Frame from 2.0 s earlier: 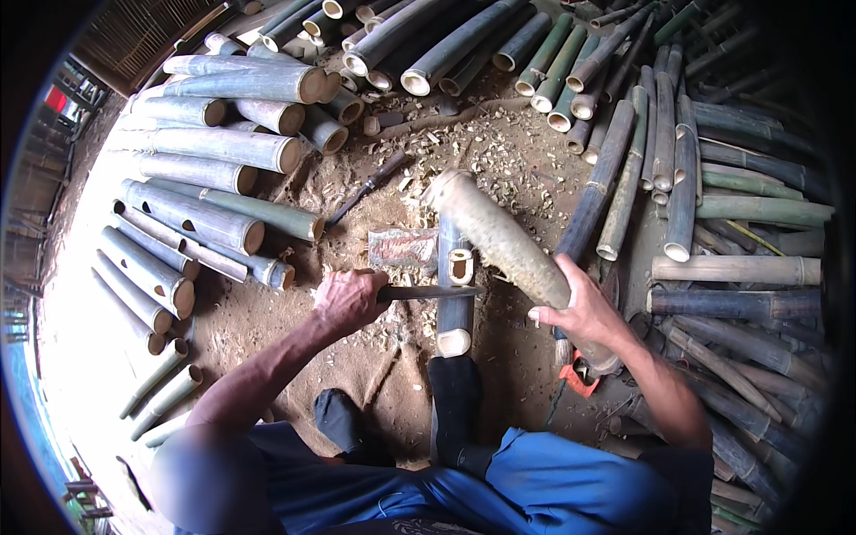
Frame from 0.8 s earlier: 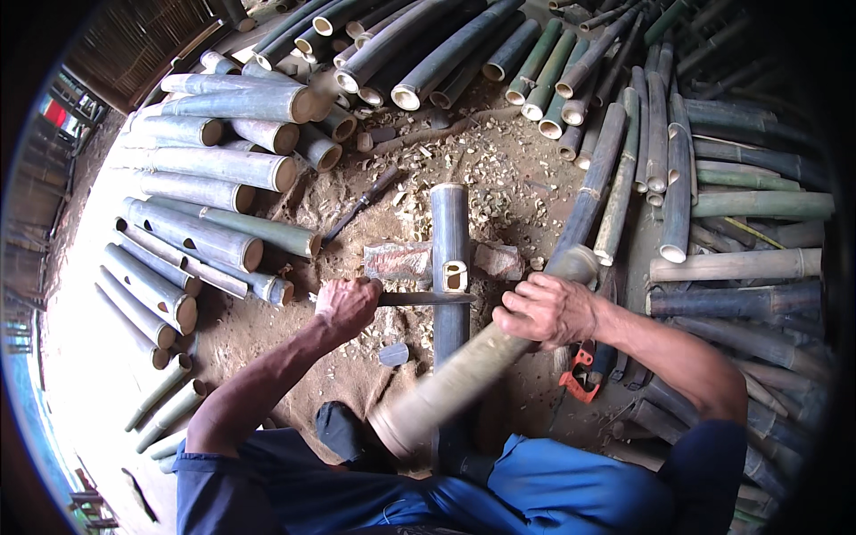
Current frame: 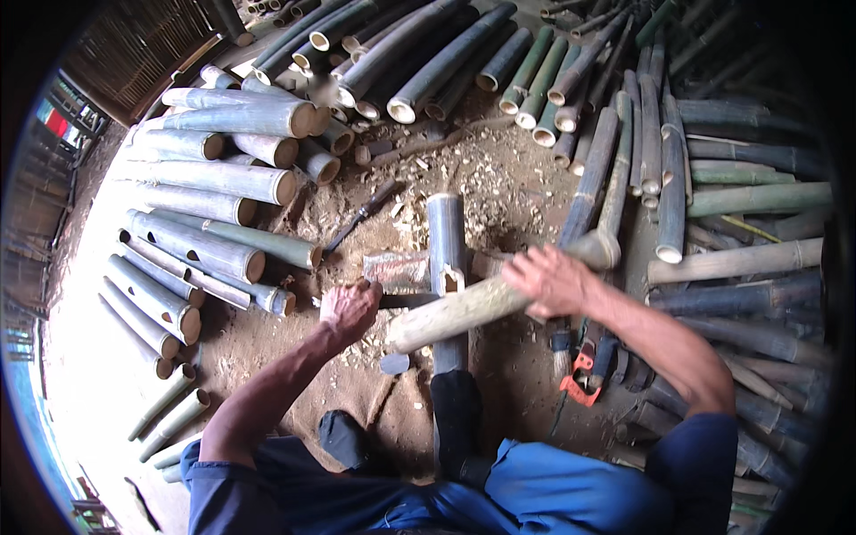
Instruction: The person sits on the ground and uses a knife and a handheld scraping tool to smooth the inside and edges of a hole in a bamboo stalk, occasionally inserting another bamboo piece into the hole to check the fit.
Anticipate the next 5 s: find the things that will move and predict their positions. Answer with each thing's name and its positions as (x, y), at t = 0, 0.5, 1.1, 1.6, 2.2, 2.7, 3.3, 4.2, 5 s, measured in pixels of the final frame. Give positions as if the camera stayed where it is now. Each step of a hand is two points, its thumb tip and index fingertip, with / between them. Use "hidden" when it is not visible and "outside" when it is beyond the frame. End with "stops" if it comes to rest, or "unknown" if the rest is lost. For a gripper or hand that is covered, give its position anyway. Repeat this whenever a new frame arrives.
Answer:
thick pale bamboo mallet: (498, 297) (495, 334) (571, 259) (547, 266) (508, 296) (504, 269) (495, 232) (475, 257) (514, 268)
straight knife with dark handle: (396, 301) (399, 300) (411, 266) (406, 270) (406, 270) (403, 270) (411, 271) (406, 274) (389, 312)
left hand: (368, 301)/(369, 295) (375, 303)/(376, 288) (402, 276)/(382, 275) (402, 276)/(374, 276) (401, 279)/(372, 275) (398, 278)/(367, 274) (403, 279)/(378, 273) (407, 286)/(375, 292) (374, 324)/(363, 319)
right hand: (532, 303)/(509, 267) (525, 317)/(503, 288) (563, 294)/(572, 261) (545, 317)/(575, 265) (521, 339)/(537, 289) (514, 305)/(527, 256) (496, 289)/(518, 250) (481, 304)/(497, 264) (521, 311)/(547, 256)

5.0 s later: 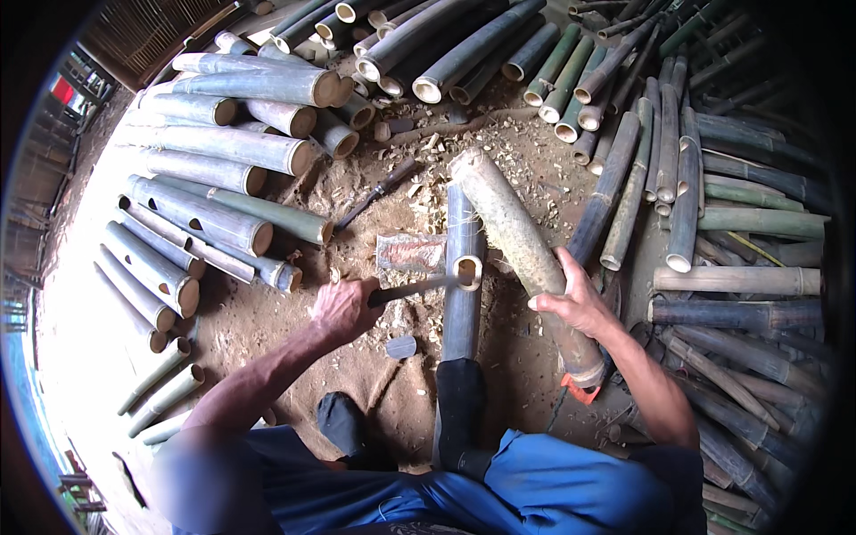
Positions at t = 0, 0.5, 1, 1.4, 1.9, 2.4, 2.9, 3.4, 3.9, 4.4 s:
thick pale bamboo mallet: (528, 257) (505, 268) (497, 305) (505, 294) (503, 237) (511, 276) (507, 257) (507, 251) (506, 298) (570, 260)
straight knife with dark handle: (397, 292) (393, 297) (396, 291) (398, 288) (386, 249) (405, 254) (407, 256) (406, 295) (385, 282) (433, 256)
left hand: (381, 304)/(370, 298) (370, 300)/(363, 301) (364, 293)/(363, 291) (369, 290)/(368, 285) (391, 269)/(383, 266) (397, 264)/(378, 256) (397, 265)/(372, 257) (385, 302)/(392, 273) (383, 290)/(392, 261) (434, 264)/(400, 267)
right hand: (533, 301)/(561, 248) (520, 321)/(530, 264) (533, 310)/(501, 273) (532, 310)/(504, 268) (532, 273)/(532, 221) (519, 313)/(534, 269) (513, 292)/(529, 250) (522, 301)/(532, 245) (539, 325)/(527, 275) (563, 309)/(591, 260)

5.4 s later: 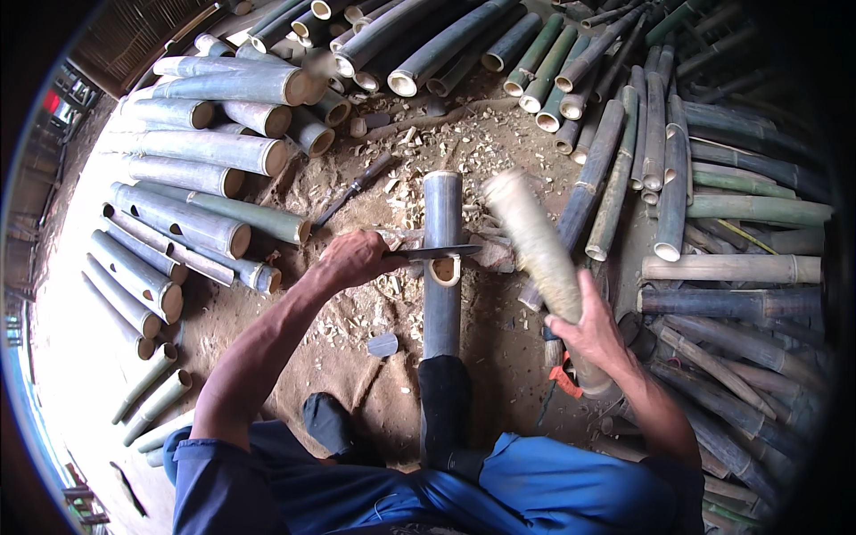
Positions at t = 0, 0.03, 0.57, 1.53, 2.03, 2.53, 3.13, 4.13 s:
thick pale bamboo mallet: (551, 274) (539, 284) (558, 293) (552, 295) (559, 321) (560, 304) (568, 262) (484, 368)
straight knife with dark handle: (409, 254) (410, 254) (409, 257) (399, 286) (401, 284) (397, 283) (404, 255) (281, 313)
left hand: (406, 266)/(378, 263) (406, 266)/(378, 263) (402, 266)/(374, 266) (375, 288)/(372, 285) (372, 287)/(370, 282) (369, 287)/(369, 278) (400, 265)/(380, 265) (302, 333)/(295, 298)
right hand: (553, 322)/(574, 274) (553, 325)/(572, 277) (565, 331)/(577, 284) (578, 327)/(575, 278) (591, 326)/(582, 282) (588, 324)/(582, 279) (563, 308)/(589, 257) (504, 399)/(522, 382)

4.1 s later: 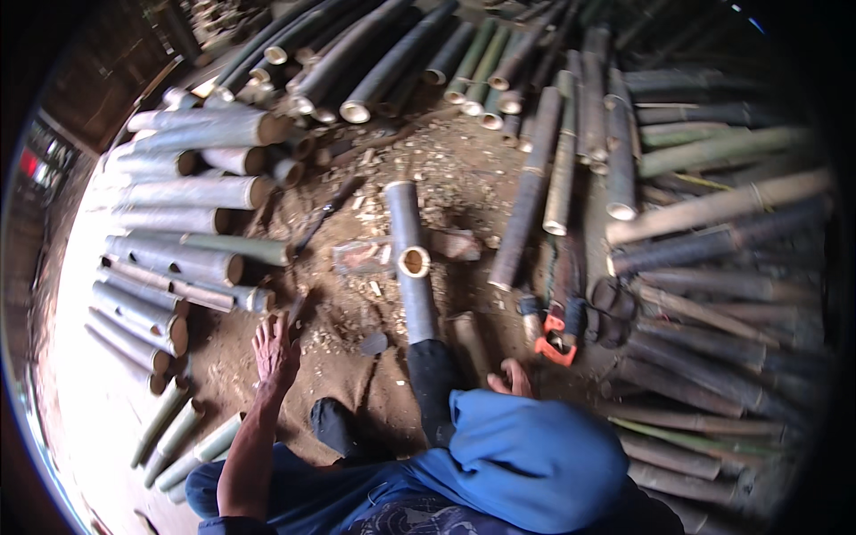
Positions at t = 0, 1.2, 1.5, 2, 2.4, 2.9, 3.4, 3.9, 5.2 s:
carving knife with black-wrapped wooden handle: (528, 308) (537, 291) (509, 283) (454, 304) (434, 258) (433, 260) (441, 251) (437, 296) (375, 293)
left hand: (301, 346)/(290, 314) (246, 252)/(251, 252) (260, 261)/(261, 256) (470, 340)/(508, 297) (479, 271)/(497, 220) (485, 262)/(450, 205) (480, 301)/(482, 261) (455, 342)/(438, 270) (351, 329)/(348, 316)
right hand: (497, 381)/(512, 363) (576, 266)/(563, 259) (513, 257)/(500, 249) (465, 293)/(461, 286) (473, 267)/(472, 256) (473, 266)/(466, 254) (462, 289)/(459, 275) (445, 289)/(430, 296) (407, 292)/(390, 302)

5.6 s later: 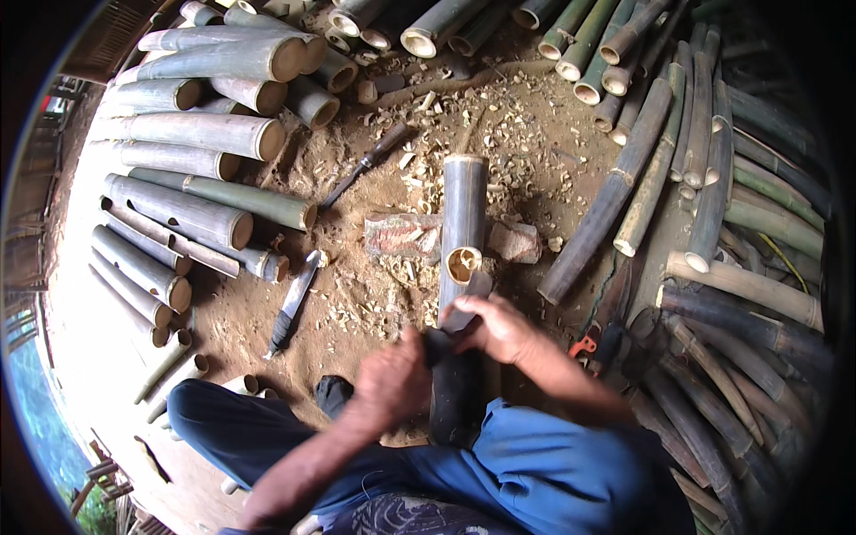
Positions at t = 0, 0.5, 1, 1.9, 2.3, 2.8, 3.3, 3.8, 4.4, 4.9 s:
carving knife with black-wrapped wooden handle: (439, 342) (461, 346) (396, 325) (397, 330) (412, 303) (431, 266) (415, 282) (399, 305) (424, 335) (463, 347)
left hand: (418, 370)/(404, 345) (465, 375)/(438, 354) (401, 354)/(380, 334) (398, 350)/(381, 338) (411, 282)/(414, 275) (393, 258)/(388, 258) (388, 291)/(381, 280) (389, 326)/(371, 311) (387, 350)/(381, 332) (466, 372)/(442, 361)
right hand: (458, 299)/(445, 312) (463, 297)/(458, 311) (427, 279)/(423, 285) (429, 282)/(417, 289) (455, 265)/(442, 262) (449, 258)/(437, 252) (446, 266)/(435, 264) (435, 271)/(424, 273) (452, 302)/(437, 305) (461, 301)/(460, 312)

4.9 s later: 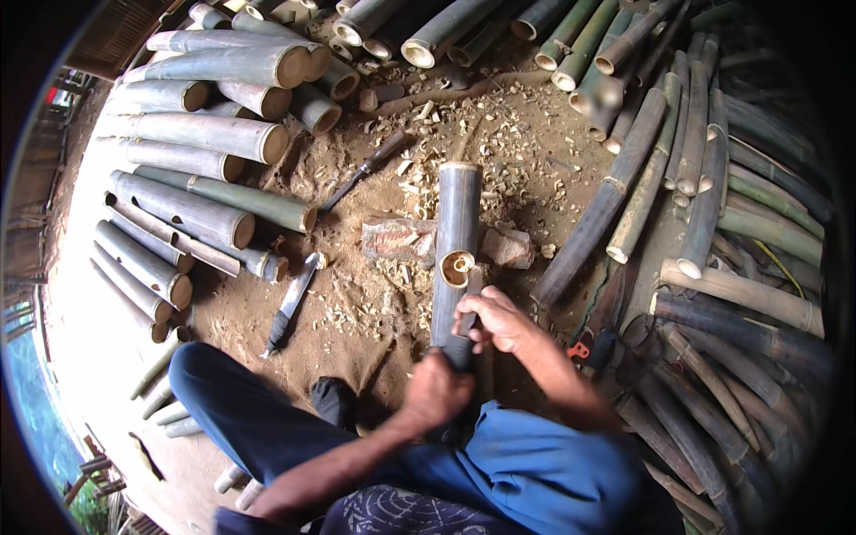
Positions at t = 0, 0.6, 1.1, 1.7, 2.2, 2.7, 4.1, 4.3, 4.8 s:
carving knife with black-wrapped wooden handle: (459, 348) (427, 343) (413, 316) (419, 345) (443, 273) hidden (394, 296) (426, 345) (436, 347)
left hand: (461, 373)/(437, 362) (414, 371)/(400, 356) (379, 343)/(373, 327) (432, 370)/(412, 354) (412, 274)/(404, 270) (424, 279)/(416, 281) (359, 303)/(354, 299) (419, 371)/(400, 364) (446, 374)/(428, 358)
right hand: (457, 303)/(456, 314) (448, 303)/(439, 311) (440, 300)/(425, 301) (431, 297)/(430, 303) (450, 260)/(438, 256) (451, 261)/(435, 257) (428, 285)/(412, 293) (442, 305)/(435, 319) (443, 304)/(442, 320)

